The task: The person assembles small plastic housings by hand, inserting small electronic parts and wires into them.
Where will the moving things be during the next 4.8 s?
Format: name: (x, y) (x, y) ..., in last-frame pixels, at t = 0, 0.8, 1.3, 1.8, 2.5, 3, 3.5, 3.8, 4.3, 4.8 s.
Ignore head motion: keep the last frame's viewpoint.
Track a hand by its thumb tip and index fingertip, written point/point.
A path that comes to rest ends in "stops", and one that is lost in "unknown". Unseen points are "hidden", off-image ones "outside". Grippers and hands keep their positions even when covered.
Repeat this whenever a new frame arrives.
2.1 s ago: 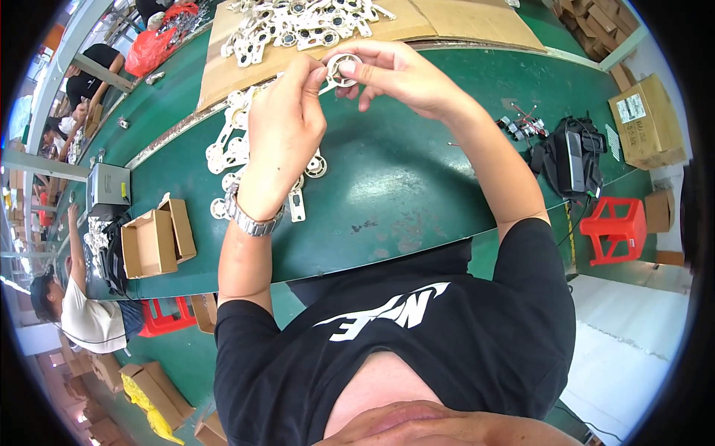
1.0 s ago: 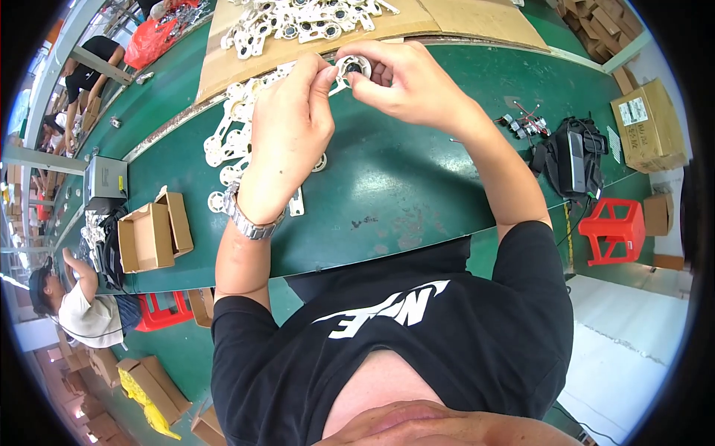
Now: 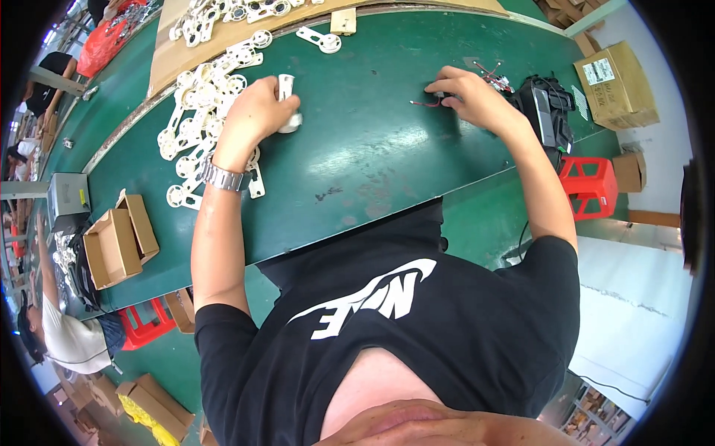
white plastic housing arm: (287, 103) (253, 42) (232, 41) (235, 38) (252, 38) (260, 36) (277, 40) (282, 43) (272, 32) (268, 22)
small black motor with wires: (440, 97) outside (300, 10) (294, 13) (291, 23) (292, 32) (312, 43) (309, 40) (296, 28) (294, 17)
left hand: (294, 100)/(275, 103) (241, 34)/(249, 29) (204, 48)/(207, 52) (209, 39)/(196, 48) (220, 42)/(225, 49) (227, 45)/(231, 47) (238, 59)/(259, 54) (240, 59)/(264, 53) (233, 53)/(254, 49) (225, 45)/(241, 48)
right hand: (449, 102)/(432, 88) (311, 6)/outside (307, 18)/(292, 11) (299, 22)/(291, 12) (289, 38)/(284, 18) (293, 47)/(288, 23) (312, 58)/(314, 43) (309, 55)/(303, 33) (301, 40)/(293, 21) (295, 31)/outside

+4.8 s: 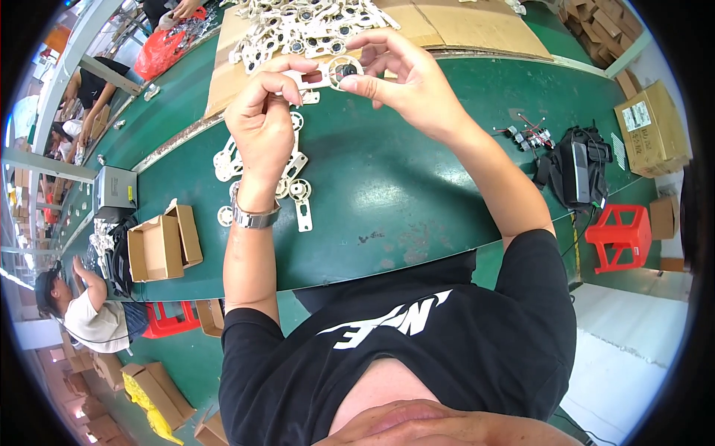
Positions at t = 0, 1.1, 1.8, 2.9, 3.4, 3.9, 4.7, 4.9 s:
white plastic housing arm: (323, 76) (330, 82) (338, 83) (348, 48) hidden hidden hidden hidden
small black motor with wires: (347, 72) (360, 83) (365, 79) (375, 47) hidden hidden hidden hidden
white plastic housing arm: hidden hidden hidden hidden (272, 103) (293, 76) (342, 124) (332, 119)
small black motor with wires: hidden hidden hidden hidden hidden (513, 129) (451, 71) (373, 97)
left hand: (282, 90)/(298, 98) (295, 85)/(297, 65) (315, 86)/(313, 82) (279, 90)/(275, 83) (296, 107)/(283, 94) (302, 83)/(295, 74) (343, 133)/(341, 117) (333, 130)/(330, 112)
right hand: (348, 85)/(343, 50) (353, 98)/(333, 75) (349, 87)/(338, 75) (369, 42)/(366, 48) (382, 25)/(379, 7) (516, 125)/(509, 112) (454, 78)/(444, 64) (381, 98)/(367, 88)

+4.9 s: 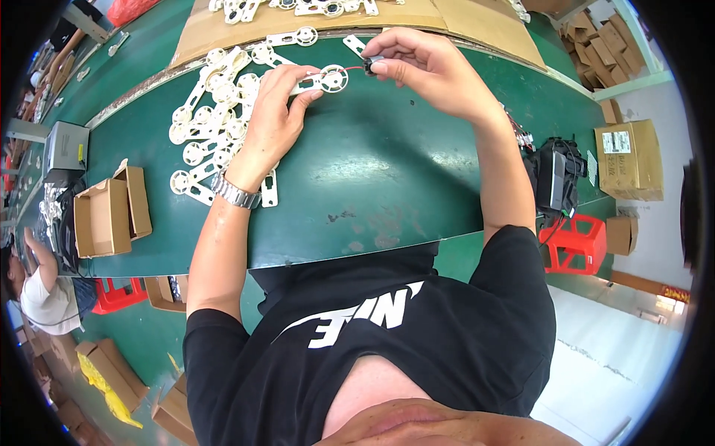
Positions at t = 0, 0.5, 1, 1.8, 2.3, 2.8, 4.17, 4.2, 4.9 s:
white plastic housing arm: (317, 81) (320, 85) (320, 89) (325, 94) (324, 94) (320, 89) (324, 94) (325, 94) (352, 37)
small black motor with wires: (373, 66) (369, 74) (342, 88) (338, 91) (340, 92) (335, 86) (340, 93) (340, 94) (375, 39)
left hand: (316, 93)/(316, 74) (317, 95)/(319, 76) (320, 99)/(322, 79) (323, 103)/(322, 83) (323, 103)/(323, 82) (316, 98)/(318, 78) (316, 102)/(324, 82) (316, 101)/(323, 81) (277, 87)/(272, 62)
right hand: (382, 68)/(368, 54) (372, 74)/(364, 65) (341, 103)/(343, 85) (347, 102)/(344, 90) (346, 102)/(341, 87) (339, 98)/(335, 76) (339, 95)/(326, 91) (339, 96)/(326, 91) (367, 40)/(361, 38)

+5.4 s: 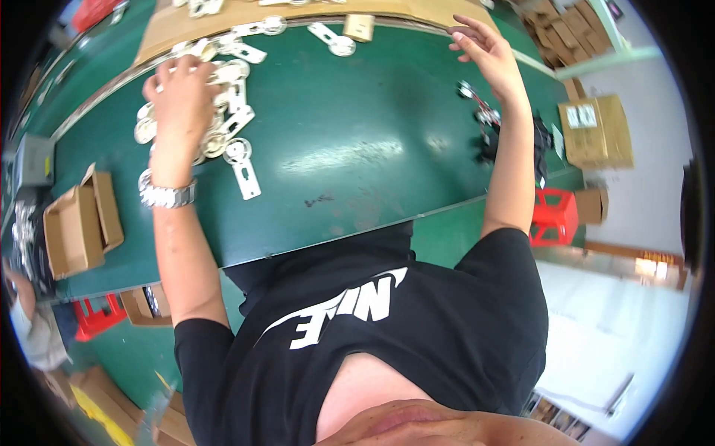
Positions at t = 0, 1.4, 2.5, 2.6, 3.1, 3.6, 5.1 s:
white plastic housing arm: (184, 78) (298, 63) (274, 59) (272, 62) (268, 52) (272, 53) (288, 61)
small black motor with wires: hidden (369, 25) (347, 29) (346, 32) (322, 52) (317, 56) (315, 62)
left hand: (208, 86)/(210, 67) (303, 68)/(294, 57) (256, 53)/(260, 59) (249, 52)/(260, 63) (244, 53)/(258, 58) (248, 52)/(260, 60) (279, 62)/(281, 68)
right hand: (455, 36)/(453, 20) (368, 35)/(371, 17) (342, 39)/(345, 22) (340, 42)/(343, 26) (318, 61)/(325, 48) (315, 65)/(318, 56) (320, 73)/(318, 58)

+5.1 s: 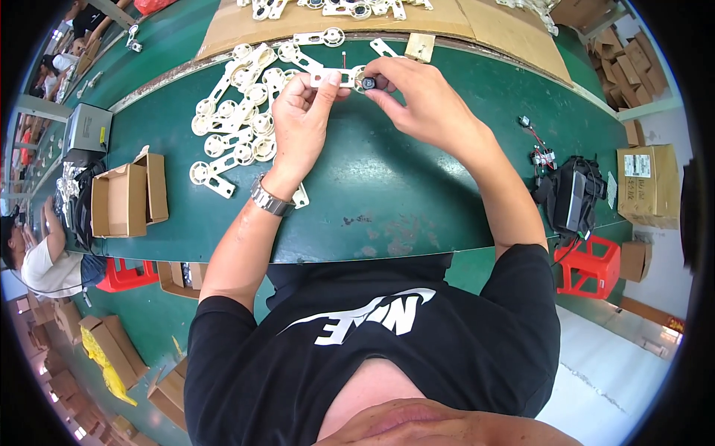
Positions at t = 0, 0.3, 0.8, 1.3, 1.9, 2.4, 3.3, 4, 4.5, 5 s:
white plastic housing arm: (343, 78) (342, 76) (340, 75) (349, 78) (345, 74) (350, 76) (344, 74) (351, 73) (342, 7) hidden
small black motor with wires: (370, 83) (368, 77) (362, 74) (371, 76) (367, 70) (372, 72) (367, 74) (374, 71) (360, 8) hidden
white housing arm with black insert: (320, 38) (320, 38) (320, 38) (320, 38) (320, 38) (320, 38) (320, 38) (320, 38) (320, 38) (342, 36)
left hand: (334, 78)/(336, 84) (331, 77)/(333, 82) (326, 74)/(330, 78) (336, 80)/(339, 81) (331, 76)/(336, 77) (337, 80)/(340, 79) (325, 74)/(332, 78) (337, 77)/(342, 79) (323, 85)/(317, 83) (325, 79)/(316, 51)
right hand: (374, 95)/(373, 78) (375, 86)/(372, 72) (368, 83)/(373, 70) (367, 77)/(351, 70) (368, 65)/(349, 64) (366, 73)/(352, 66) (359, 81)/(352, 68) (365, 72)/(357, 65) (350, 29)/(349, 7) (359, 42)/(354, 34)

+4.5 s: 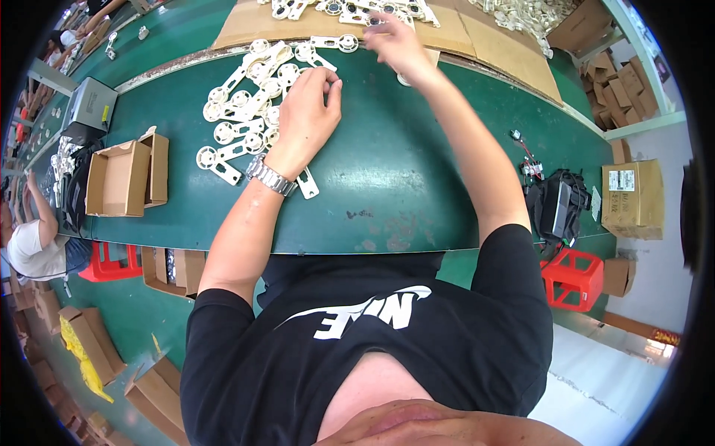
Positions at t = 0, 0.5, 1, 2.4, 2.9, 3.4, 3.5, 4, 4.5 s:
white housing arm with black insert: (335, 42) (359, 43) hidden hidden hidden hidden hidden hidden hidden
white plastic housing arm: (316, 58) (319, 62) (385, 108) (357, 83) (359, 82) (367, 89) (366, 91) (369, 97) (367, 102)
small black motor with wires: hidden hidden hidden (416, 74) (416, 83) (409, 79) (401, 81) (386, 99) (381, 101)
left hand: (337, 86)/(332, 84) (341, 81)/(337, 53) (370, 115)/(378, 96) (349, 96)/(349, 76) (350, 93)/(352, 73) (356, 99)/(361, 80) (356, 99)/(361, 80) (354, 105)/(360, 89) (355, 109)/(358, 92)
right hand: (365, 37)/(365, 16) (374, 50)/(369, 42) (479, 101)/(473, 89) (412, 82)/(410, 75) (411, 88)/(412, 81) (398, 85)/(400, 81) (389, 85)/(392, 81) (387, 108)/(389, 93) (387, 106)/(383, 93)

